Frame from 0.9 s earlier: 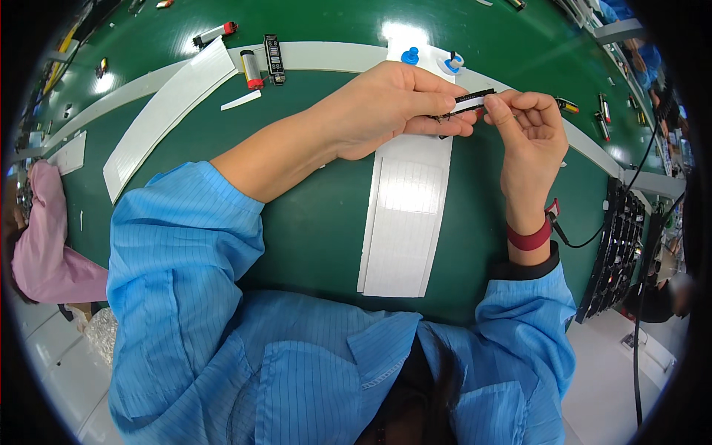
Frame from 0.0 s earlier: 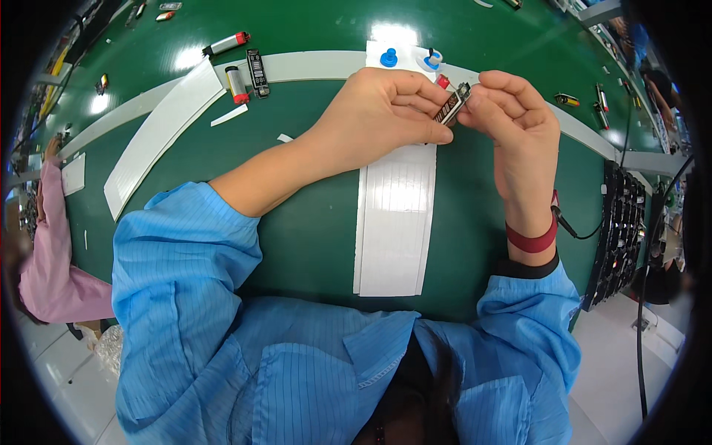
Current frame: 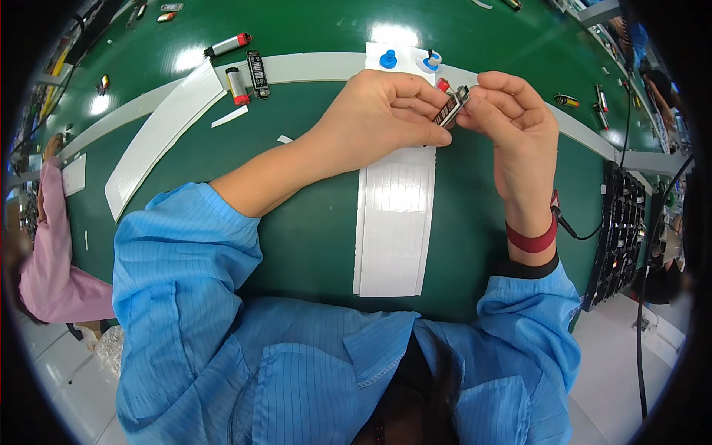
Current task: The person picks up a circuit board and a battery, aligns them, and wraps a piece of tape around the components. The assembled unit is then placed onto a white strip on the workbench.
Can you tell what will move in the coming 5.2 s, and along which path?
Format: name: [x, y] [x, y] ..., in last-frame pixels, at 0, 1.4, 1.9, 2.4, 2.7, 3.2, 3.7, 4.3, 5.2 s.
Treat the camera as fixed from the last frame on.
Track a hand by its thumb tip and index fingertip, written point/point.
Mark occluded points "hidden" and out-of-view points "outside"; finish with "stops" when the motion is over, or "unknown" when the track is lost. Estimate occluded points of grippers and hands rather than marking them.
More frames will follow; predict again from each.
black circuit board: [452, 107] [448, 113] [449, 120] [424, 83] [430, 96] [437, 108] [436, 109] [426, 127] [485, 60]
silver battery with red end: [443, 85] [447, 96] [450, 105] [454, 114] [459, 111] [452, 103] [447, 105] [447, 99] [504, 59]
left hand: [442, 138]/[451, 110] [438, 136]/[451, 106] [444, 133]/[453, 112] [417, 76]/[441, 83] [430, 99]/[443, 96] [434, 118]/[445, 99] [433, 121]/[444, 102] [435, 118]/[454, 103] outside
right hand: [477, 97]/[477, 78] [472, 95]/[474, 75] [478, 98]/[482, 81] [485, 91]/[461, 57] [481, 98]/[468, 67] [461, 95]/[480, 70] [461, 95]/[478, 71] [475, 97]/[474, 80] [513, 60]/[520, 53]

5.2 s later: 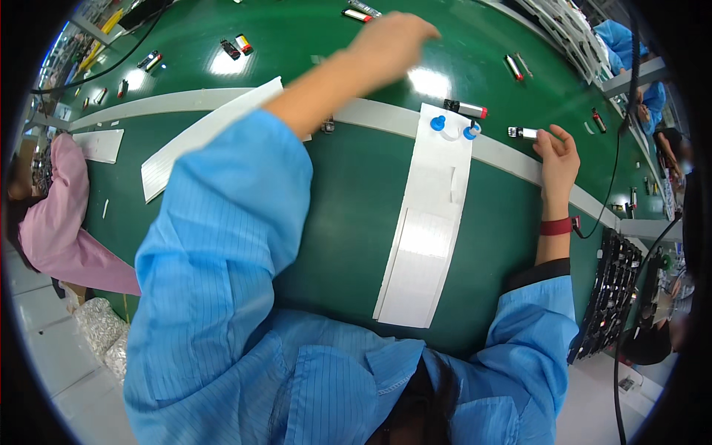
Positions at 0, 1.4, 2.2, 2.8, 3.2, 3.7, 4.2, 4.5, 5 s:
black circuit board: [514, 131] [542, 132] [559, 146] stops
silver battery with red end: [531, 133] [548, 152] [567, 156] stops
black circuit board: [365, 8] [476, 141] [368, 180] [344, 155] stops
silver and yellow battery with red end: [357, 16] [472, 171] [342, 192] [332, 173] stops
white sheet of tape strips: [427, 215] [427, 215] [427, 215] [426, 204] [431, 215] [423, 217] [429, 195] [435, 189] [438, 186]
blue magnetic pin: [438, 122] hidden [435, 117] [469, 163] [468, 194] [467, 191] [516, 174] [472, 135] [431, 114]
blue magnetic pin with tape scraps: [472, 131] [472, 131] [463, 129] hidden hidden hidden hidden [476, 162] [448, 141]
left hand: [414, 44]/[426, 32] [468, 142]/[476, 141] [365, 166]/[383, 163] [424, 191]/[433, 167] [423, 193]/[432, 168] [424, 184]/[426, 169] [435, 124]/[428, 122] [437, 130]/[437, 119] [423, 198]/[432, 173]
right hand: [537, 133]/[543, 125] [538, 154]/[538, 143] [444, 115]/[453, 100] [473, 146]/[475, 144] [467, 200]/[477, 193] [460, 200]/[473, 193] [494, 148]/[501, 150] [456, 137]/[463, 134] [425, 119]/[435, 111]

